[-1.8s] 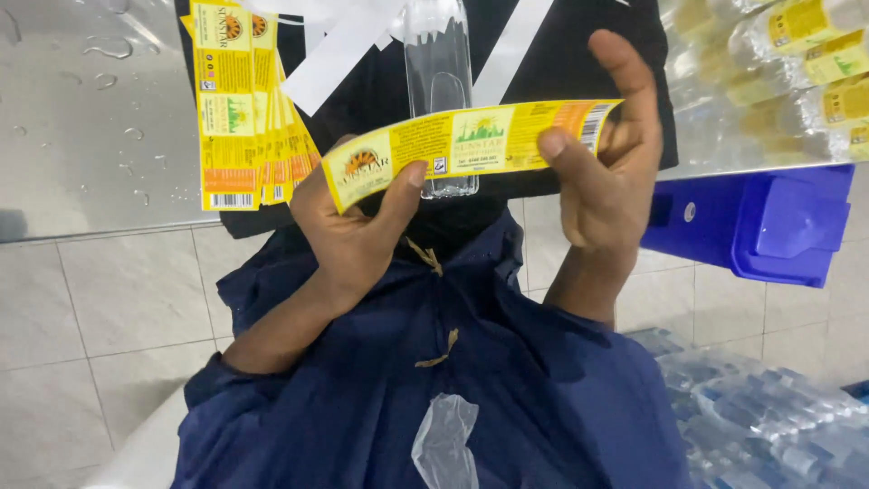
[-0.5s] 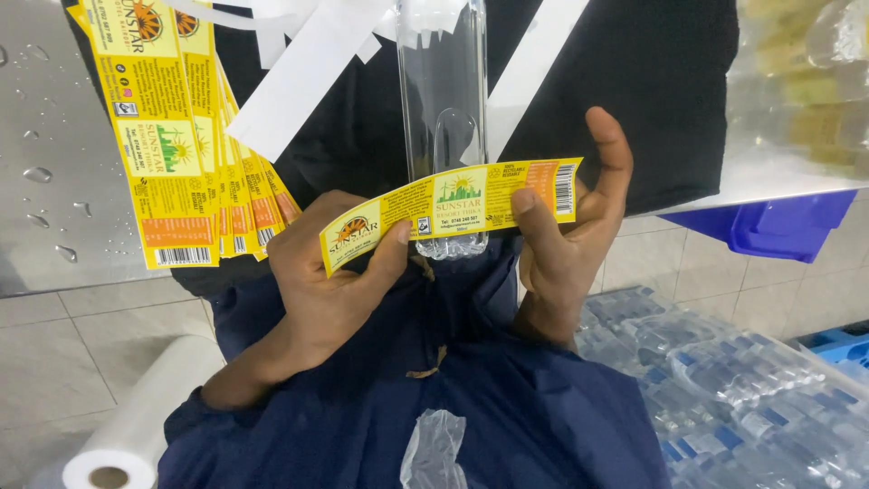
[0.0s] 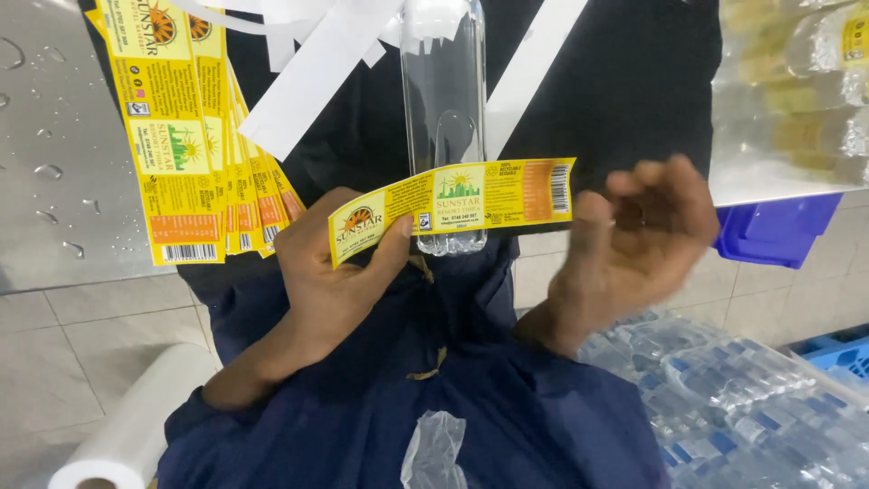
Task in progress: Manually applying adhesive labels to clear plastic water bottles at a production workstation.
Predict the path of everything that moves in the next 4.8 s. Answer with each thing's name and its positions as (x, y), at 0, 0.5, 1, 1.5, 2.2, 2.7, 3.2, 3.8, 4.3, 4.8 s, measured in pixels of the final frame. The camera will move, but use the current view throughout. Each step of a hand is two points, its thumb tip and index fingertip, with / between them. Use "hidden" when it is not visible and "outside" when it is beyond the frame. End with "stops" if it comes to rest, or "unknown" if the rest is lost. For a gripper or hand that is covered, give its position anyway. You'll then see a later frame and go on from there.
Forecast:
clear plastic water bottle: (445, 115) (445, 115) (576, 305) (573, 397) (805, 134) hidden hidden hidden hidden hidden
yellow Sunstar label: (455, 198) (451, 180) (376, 186) (560, 334) (673, 85) hidden hidden hidden hidden hidden
clear plastic water bottle: hidden hidden hidden hidden hidden hidden hidden (356, 118) (443, 205) (443, 205)
yellow Sunstar label: hidden hidden hidden hidden hidden hidden hidden hidden (389, 117) (349, 146)
left hand: (408, 216)/(388, 220) (422, 194)/(392, 199) (512, 267)/(440, 238) (337, 298)/(399, 215) (181, 326)/(335, 404) unknown
right hand: (584, 195)/(645, 177) (419, 58)/outside (566, 277)/(702, 171) (507, 434)/outside (811, 131)/outside unknown

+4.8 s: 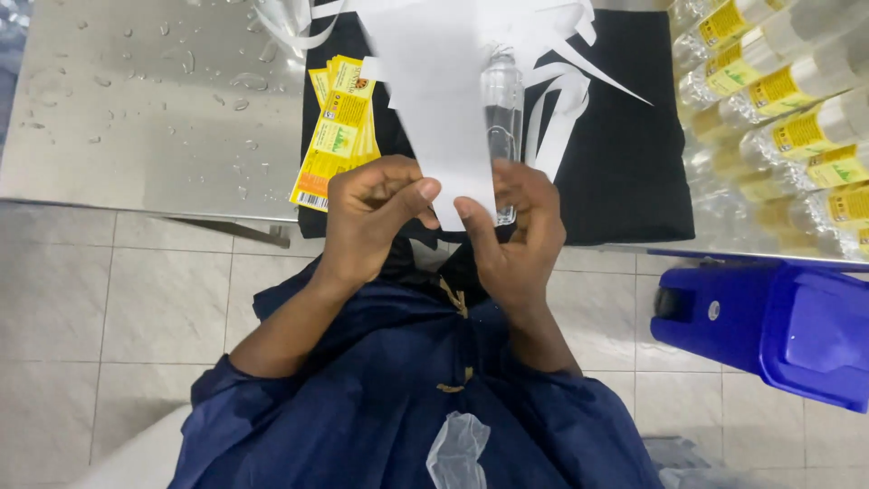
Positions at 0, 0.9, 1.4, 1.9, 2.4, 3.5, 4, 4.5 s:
yellow Sunstar label: (441, 109) (383, 131) (465, 174) (430, 181) (380, 132) (506, 171) (490, 186) (492, 199)
white label backing strip: hidden hidden (463, 230) (487, 237) (514, 80) hidden hidden hidden
left hand: (434, 189)/(438, 177) (424, 171)/(429, 172) (452, 228)/(459, 194) (457, 215)/(456, 190) (311, 186)/(296, 161) (491, 130)/(479, 128) (445, 193)/(437, 192) (446, 205)/(432, 197)
right hand: (468, 195)/(511, 155) (474, 198)/(462, 185) (469, 210)/(470, 212) (448, 228)/(465, 180) (587, 28)/(573, 25) (491, 191)/(575, 68) (550, 188)/(591, 152) (544, 197)/(592, 167)

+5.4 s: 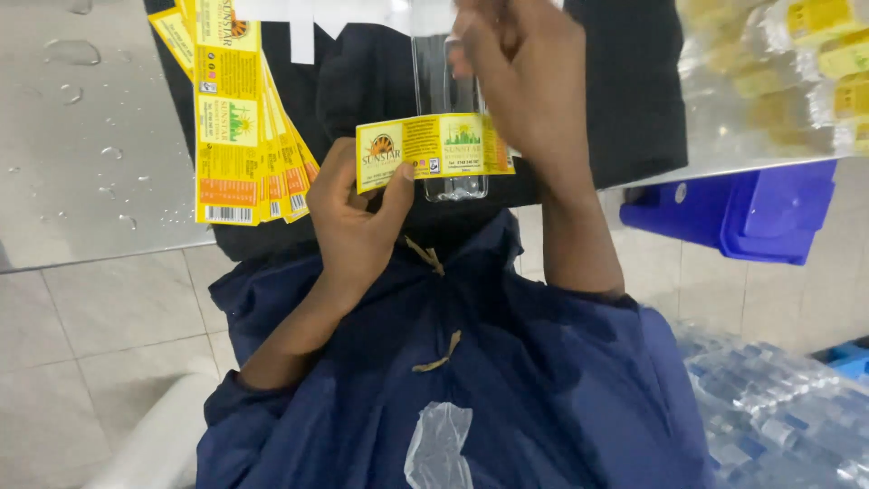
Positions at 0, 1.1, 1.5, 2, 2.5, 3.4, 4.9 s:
clear plastic water bottle: (448, 84) (580, 398) (542, 282) outside hidden hidden hidden
yellow Sunstar label: (437, 145) (507, 337) (478, 299) (750, 7) hidden hidden hidden
clear plastic water bottle: hidden hidden hidden outside outside (369, 144) (399, 147)
yellow Sunstar label: hidden hidden hidden hidden hidden (163, 100) (209, 156)
left hand: (408, 162)/(401, 168) (273, 189)/(280, 110) (247, 235)/(430, 311) outside outside (160, 228)/(188, 208) (352, 217)/(357, 203)
right hand: (456, 33)/(464, 32) (548, 451)/outside (577, 298)/(628, 208) outside (591, 98)/outside (357, 185)/(384, 97) (390, 216)/(380, 202)

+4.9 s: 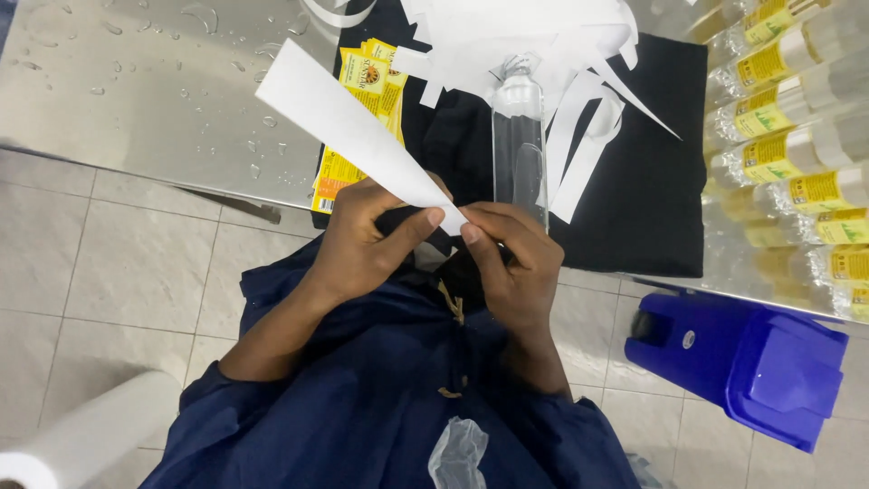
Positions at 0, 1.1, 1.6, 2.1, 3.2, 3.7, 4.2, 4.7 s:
yellow Sunstar label: (360, 136) (418, 128) (471, 198) (457, 191) (401, 230) (473, 224) (556, 187) (521, 218)
left hand: (440, 213)/(446, 205) (449, 208)/(428, 231) (401, 208)/(418, 222) (456, 242)/(462, 222) (358, 173)/(392, 181) (487, 193)/(494, 84) (488, 195)/(479, 144) (457, 232)/(447, 188)
right hand: (468, 222)/(462, 211) (456, 241)/(454, 234) (490, 240)/(491, 247) (476, 309)/(492, 229) (469, 204)/(490, 78) (472, 217)/(476, 171) (590, 187)/(593, 183) (562, 203)/(560, 208)

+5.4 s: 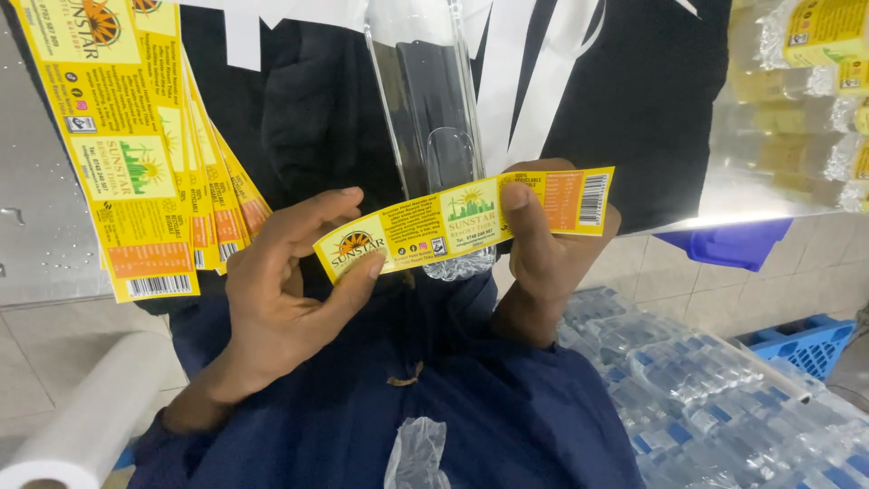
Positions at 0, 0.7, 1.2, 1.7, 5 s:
clear plastic water bottle: (432, 129) (432, 129) (666, 372) outside hidden
yellow Sunstar label: (466, 217) (458, 221) (434, 241) outside hidden
left hand: (383, 266)/(351, 207) (382, 226)/(363, 169) (517, 303)/(439, 308) (261, 405)/(251, 322) unknown
right hand: (518, 186)/(518, 177) (477, 85)/(538, 4) (582, 282)/(862, 193) outside outside

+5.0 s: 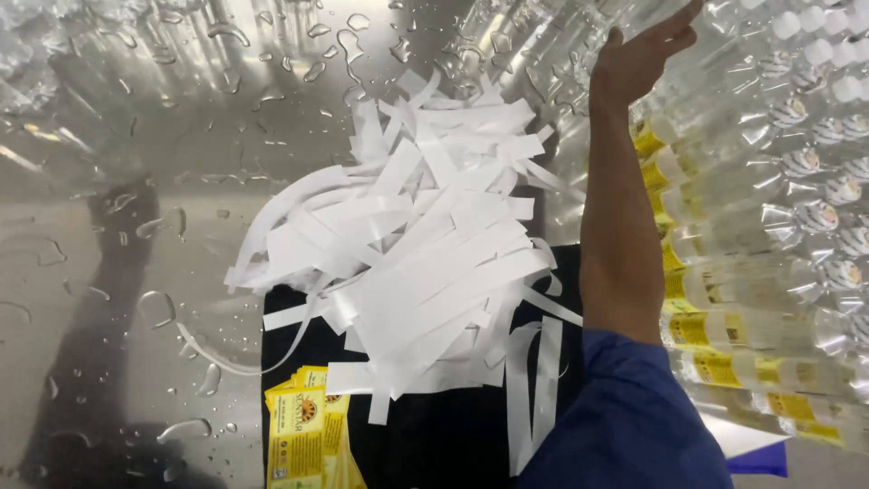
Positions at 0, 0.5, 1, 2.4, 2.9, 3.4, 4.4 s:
clear plastic water bottle: hidden (167, 226) outside outside stops
right hand: (620, 22)/(701, 2) (585, 38)/(628, 9) (493, 470)/(524, 369) outside outside outside outside/(560, 452)

